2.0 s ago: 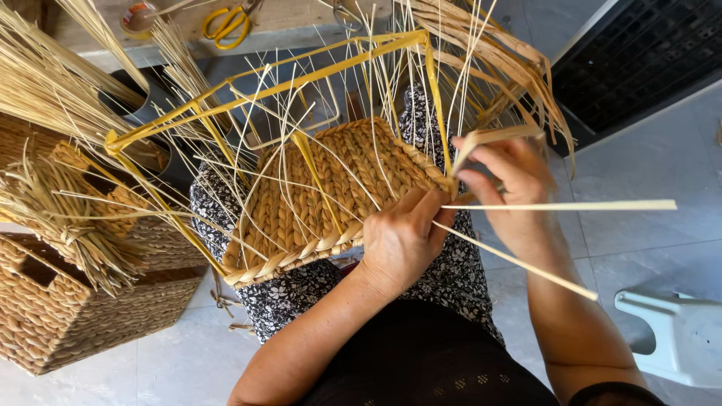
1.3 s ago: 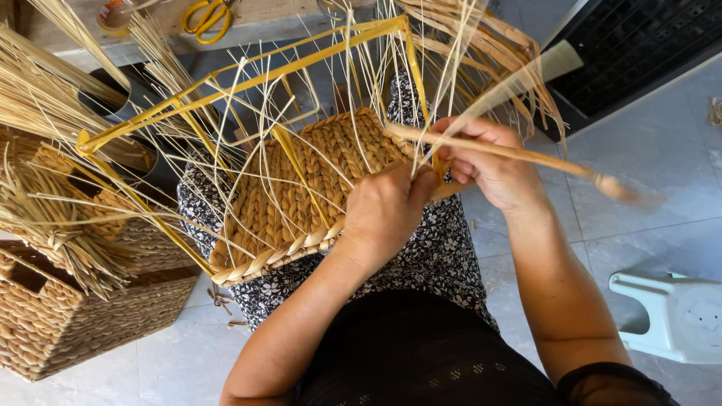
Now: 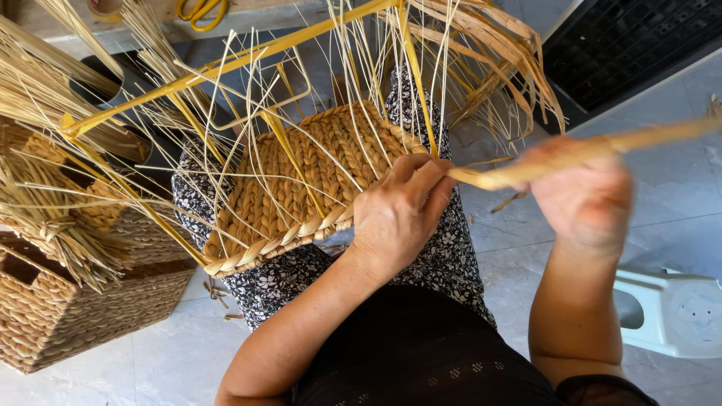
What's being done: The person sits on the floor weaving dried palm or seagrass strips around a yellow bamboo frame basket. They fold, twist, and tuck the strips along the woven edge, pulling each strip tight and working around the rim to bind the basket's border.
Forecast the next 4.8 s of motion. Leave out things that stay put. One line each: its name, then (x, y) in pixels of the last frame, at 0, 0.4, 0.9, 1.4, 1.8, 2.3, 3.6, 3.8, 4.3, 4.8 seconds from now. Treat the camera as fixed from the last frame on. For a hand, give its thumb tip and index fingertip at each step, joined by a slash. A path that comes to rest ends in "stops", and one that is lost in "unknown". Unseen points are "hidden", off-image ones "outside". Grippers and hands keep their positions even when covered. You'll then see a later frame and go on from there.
long pale seagrass strip: (575, 156) (552, 146) (266, 263) (333, 245) (338, 262) (380, 294) (375, 194) (377, 253) (264, 198) (270, 268)
left hand: (454, 183)/(447, 166) (438, 180)/(436, 169) (423, 171)/(427, 164) (415, 152)/(406, 118) (419, 156)/(399, 119) (364, 248)/(372, 229) (439, 149)/(435, 139) (418, 146)/(427, 143) (377, 189)/(365, 151) (371, 212)/(366, 205)
right hand: (590, 205)/(555, 164) (472, 175)/(467, 158) (439, 158)/(447, 147) (445, 177)/(455, 129) (439, 175)/(446, 141) (444, 187)/(448, 160) (459, 150)/(456, 141) (451, 149)/(445, 142) (434, 169)/(425, 152) (435, 154)/(442, 149)

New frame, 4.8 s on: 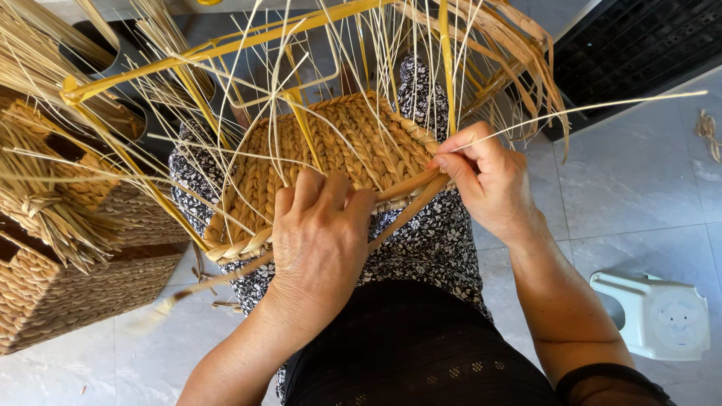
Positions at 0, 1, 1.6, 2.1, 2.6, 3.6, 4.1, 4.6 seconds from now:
long pale seagrass strip: (265, 259) (263, 258) (381, 287) (401, 266) (286, 265) (440, 83) (260, 195) (267, 232)
left hand: (374, 207)/(369, 199) (415, 184)/(401, 182) (419, 196)/(431, 176) (363, 209)/(367, 195) (378, 197)/(393, 177) (406, 154)/(401, 155) (380, 196)/(374, 156) (368, 212)/(363, 202)
right hand: (440, 151)/(448, 146) (432, 162)/(432, 156) (424, 168)/(418, 160) (420, 165)/(426, 159) (458, 152)/(446, 146) (427, 160)/(427, 149) (411, 170)/(397, 157) (408, 169)/(413, 160)

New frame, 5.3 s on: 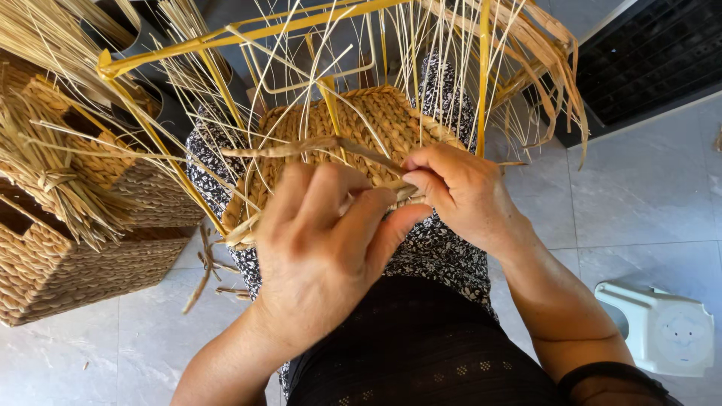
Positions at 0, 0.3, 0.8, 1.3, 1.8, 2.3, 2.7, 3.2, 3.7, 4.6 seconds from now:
woven basket with yellow frame: (338, 135) (344, 131) (343, 133) (348, 130) (358, 129) (356, 131) (362, 125) (365, 126) (351, 126) (342, 139)
long pale seagrass strip: (243, 231) (248, 232) (276, 279) (382, 222) (358, 255) stops
left hand: (405, 198)/(384, 190) (398, 173)/(393, 152) (399, 192)/(395, 171) (364, 207)/(353, 206) (343, 227)/(334, 220) (275, 217)/(271, 216) (300, 204)/(279, 196) (279, 189)/(275, 195) (242, 201)/(235, 192) (164, 274)/(183, 272)
right hand: (406, 174)/(408, 164) (425, 163)/(423, 151) (416, 171)/(400, 160) (412, 164)/(419, 158) (388, 173)/(389, 159) (446, 129)/(440, 120) (381, 152)/(392, 158) (389, 149)/(399, 156) (434, 137)/(425, 122) (508, 48)/(522, 8)

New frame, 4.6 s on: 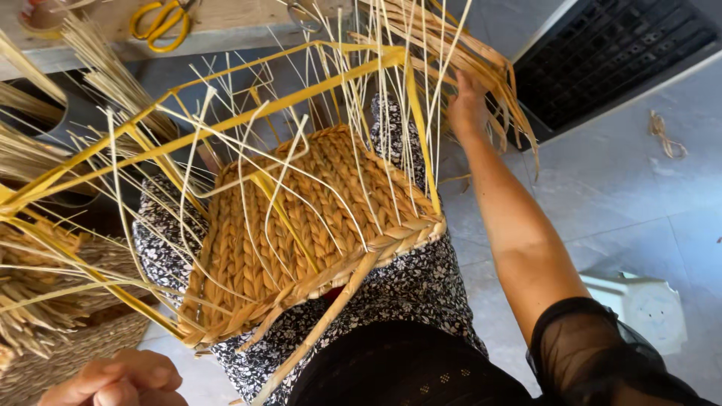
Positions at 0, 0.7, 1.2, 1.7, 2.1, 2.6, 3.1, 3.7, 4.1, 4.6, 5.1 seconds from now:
long pale seagrass strip: (322, 325) (322, 325) (322, 325) (322, 325) (322, 325) (253, 343) (256, 319) (243, 329) (208, 349) (214, 349) (225, 358)
brown seagrass strip: hidden (524, 203) (360, 312) (254, 377) outside (245, 324) (253, 315) (253, 321) (341, 258) (242, 236) (232, 223)
left hand: (118, 375)/(140, 368) (314, 366)/(324, 321) (264, 328)/(298, 269) unknown
right hand: (445, 78)/(451, 41) (523, 216)/(506, 215) (410, 308)/(402, 318) (445, 217)/(430, 212) (363, 207)/(363, 195) (404, 233)/(406, 227) (403, 253)/(406, 245) (372, 201)/(379, 200) (373, 240)/(367, 224) (360, 228)/(358, 222) (362, 216)/(356, 213)

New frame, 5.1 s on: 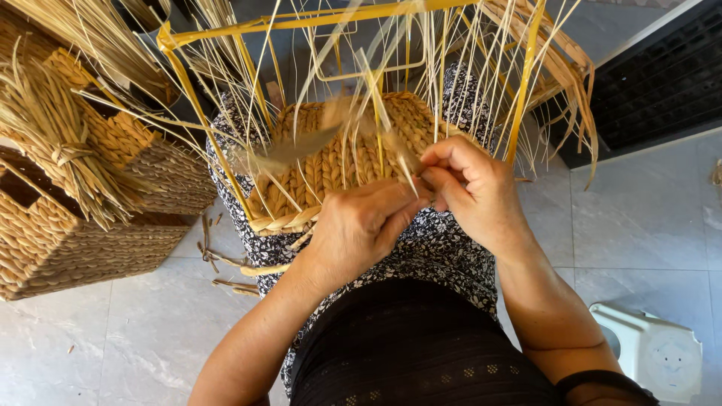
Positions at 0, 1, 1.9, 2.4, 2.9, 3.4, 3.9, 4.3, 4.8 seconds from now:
woven basket with yellow frame: (367, 135) (370, 136) (366, 130) (369, 124) (368, 119) (362, 111) (363, 118) (365, 124) (366, 127)
long pale seagrass strip: (271, 270) (274, 279) (203, 199) (306, 169) (290, 152) (306, 167) (414, 143) (361, 147) (207, 199)
brown seagrass strip: (327, 130) (287, 210) (207, 184) (349, 284) (345, 232) stops
left hand: (424, 203)/(422, 196) (397, 242)/(382, 203) (372, 212)/(354, 193) (392, 197)/(373, 186) (371, 137)/(381, 117) (380, 142)/(381, 117) (306, 164)/(312, 160) (291, 199)/(305, 196) (180, 218)/(203, 208)
right hand: (427, 170)/(424, 164) (418, 170)/(423, 166) (392, 187)/(397, 172) (407, 165)/(420, 146) (397, 152)/(399, 145) (393, 159)/(398, 153) (411, 160)/(409, 145) (444, 171)/(445, 165) (478, 164)/(483, 160)

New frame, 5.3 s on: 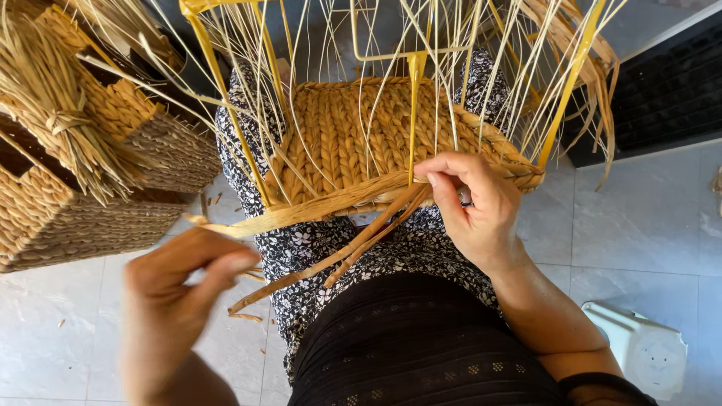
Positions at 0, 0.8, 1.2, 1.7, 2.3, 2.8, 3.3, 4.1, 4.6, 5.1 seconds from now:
long pale seagrass strip: (299, 212) (244, 224) (245, 223) (255, 222) (255, 222) (265, 231) (360, 199) (264, 254) (177, 268) (269, 132)
brown seagrass strip: (367, 246) (223, 205) (289, 146) (334, 143) (422, 195) (341, 141) (356, 176) hidden hidden hidden
left hand: (248, 261)/(250, 266) (375, 187)/(371, 181) (388, 195)/(374, 189) (379, 195)/(379, 167) (382, 167)/(377, 163) (368, 209)/(392, 199) (346, 187)/(334, 173) (351, 211)/(351, 198) (329, 227)/(328, 203) (354, 183)/(347, 185)
right hand: (432, 171)/(432, 164) (388, 197)/(388, 171) (398, 176)/(401, 165) (401, 171)/(409, 164) (410, 170)/(418, 163) (403, 160)/(405, 152) (392, 171)/(389, 164) (398, 170)/(398, 164) (381, 211)/(373, 174) (383, 179)/(386, 171)

